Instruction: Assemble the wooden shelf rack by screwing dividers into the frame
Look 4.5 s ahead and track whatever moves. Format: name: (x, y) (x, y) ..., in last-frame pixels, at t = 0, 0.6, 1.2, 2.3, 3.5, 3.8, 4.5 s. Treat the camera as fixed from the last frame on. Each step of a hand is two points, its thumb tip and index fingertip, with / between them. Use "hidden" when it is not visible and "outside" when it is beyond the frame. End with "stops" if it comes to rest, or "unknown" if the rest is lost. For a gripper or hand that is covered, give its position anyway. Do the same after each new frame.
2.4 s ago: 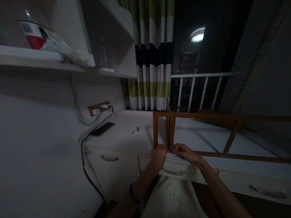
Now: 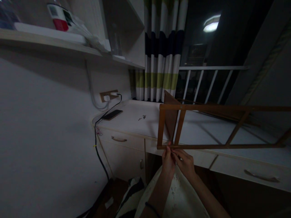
right hand: (175, 154)/(172, 152) (174, 153)/(172, 150) (174, 151)/(173, 151) (176, 185)/(171, 177) (185, 165)/(185, 156) (182, 163)/(178, 159) (182, 162)/(177, 158)

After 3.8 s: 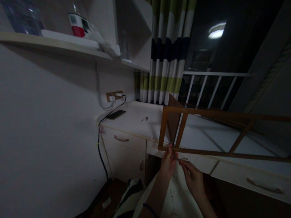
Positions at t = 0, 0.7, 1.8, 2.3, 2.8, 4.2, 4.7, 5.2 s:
left hand: (171, 148)/(171, 146) (171, 149)/(171, 147) (172, 152)/(171, 147) stops

